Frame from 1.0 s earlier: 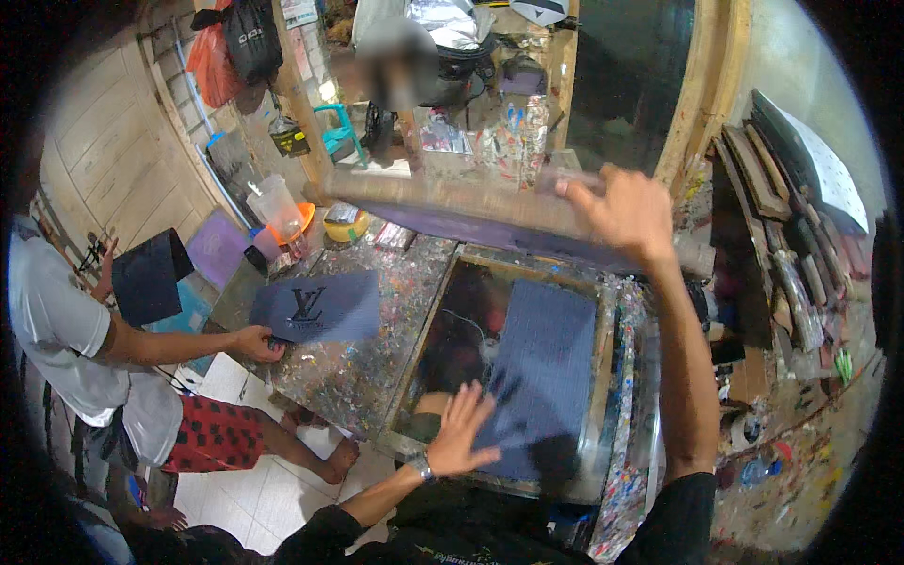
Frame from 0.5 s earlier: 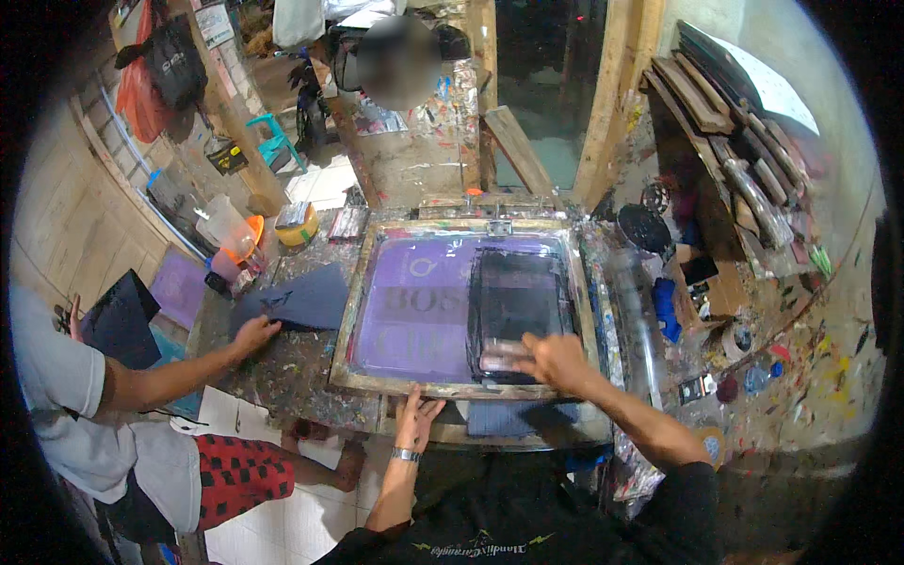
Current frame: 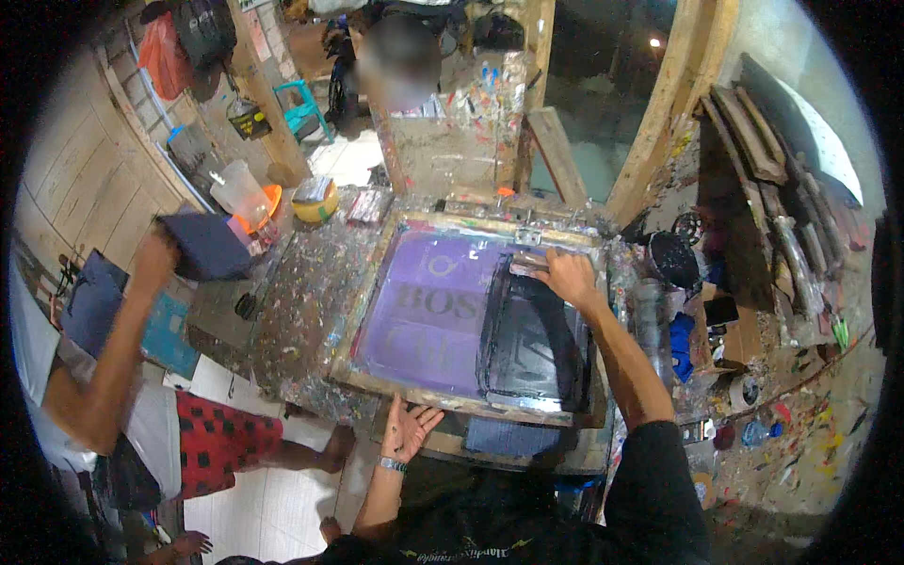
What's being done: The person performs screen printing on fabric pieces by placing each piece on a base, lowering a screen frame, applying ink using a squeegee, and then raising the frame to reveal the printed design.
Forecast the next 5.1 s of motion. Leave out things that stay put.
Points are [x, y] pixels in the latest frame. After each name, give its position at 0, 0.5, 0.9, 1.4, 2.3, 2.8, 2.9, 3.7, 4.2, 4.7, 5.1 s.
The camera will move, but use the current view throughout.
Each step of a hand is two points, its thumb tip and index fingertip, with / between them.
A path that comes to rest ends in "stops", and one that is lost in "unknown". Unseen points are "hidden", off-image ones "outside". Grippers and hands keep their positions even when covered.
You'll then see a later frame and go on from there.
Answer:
wooden screen frame with purple mesh: [469, 319] [473, 315] [507, 242] [524, 168] [482, 265] [482, 314] [480, 312] [485, 311] [517, 211] [508, 174] [478, 233]
wooden squeegee: [540, 264] [520, 383] [564, 207] [563, 113] [543, 264] [522, 385] [526, 358] [524, 389] [558, 177] [558, 133] [566, 194]
navy blue fabric piece: [520, 438] [520, 438] [520, 438] [499, 334] [128, 268] stops
teal fabric piece: hidden hidden hidden [514, 437] [514, 437] [514, 437] [514, 437] [514, 437] [514, 437] [441, 365] [296, 348]
left hand: [394, 390]/[420, 388] [404, 382]/[416, 369] [446, 272]/[430, 257] [409, 301]/[405, 282] [463, 399]/[436, 348] [433, 395]/[422, 390] [431, 391]/[421, 388] [417, 385]/[414, 384] [509, 279]/[501, 245] [344, 342]/[333, 335] [310, 342]/[277, 329]
right hand: [536, 275]/[555, 261] [517, 398]/[541, 386] [560, 210]/[605, 202] [554, 108]/[596, 121] [544, 266]/[584, 250] [528, 394]/[538, 382] [532, 365]/[539, 354] [517, 400]/[543, 385] [556, 180]/[599, 174] [548, 135]/[590, 135] [563, 207]/[609, 197]

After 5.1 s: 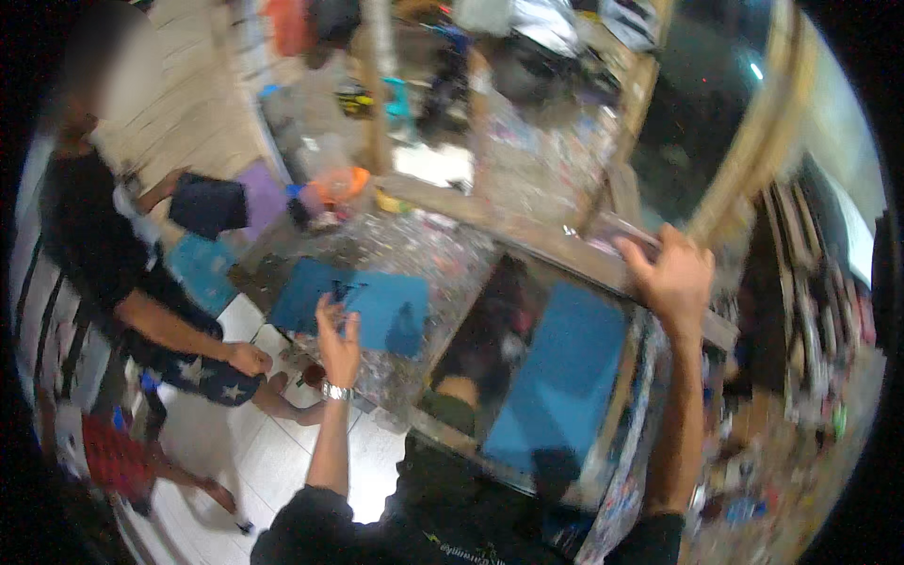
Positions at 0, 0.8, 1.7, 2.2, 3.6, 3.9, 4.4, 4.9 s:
wooden screen frame with purple mesh: [544, 254] [512, 338] [537, 318] [602, 230] [580, 196] [595, 224] [517, 338] [513, 338]
wooden squeegee: [624, 237] [563, 329] [559, 367] [621, 187] [620, 130] [627, 176] [535, 398] [584, 289]
left hand: [355, 318]/[325, 298] [450, 400]/[432, 394] [442, 357]/[448, 358] [533, 320]/[538, 304] outside [537, 404]/[539, 379] [447, 393]/[446, 392] [448, 396]/[447, 394]
right hand: [621, 247]/[659, 248] [567, 345]/[575, 330] [552, 376]/[590, 368] [614, 192]/[644, 209] [621, 134]/[658, 155] [621, 182]/[656, 194] [540, 409]/[551, 393] [578, 302]/[594, 290]

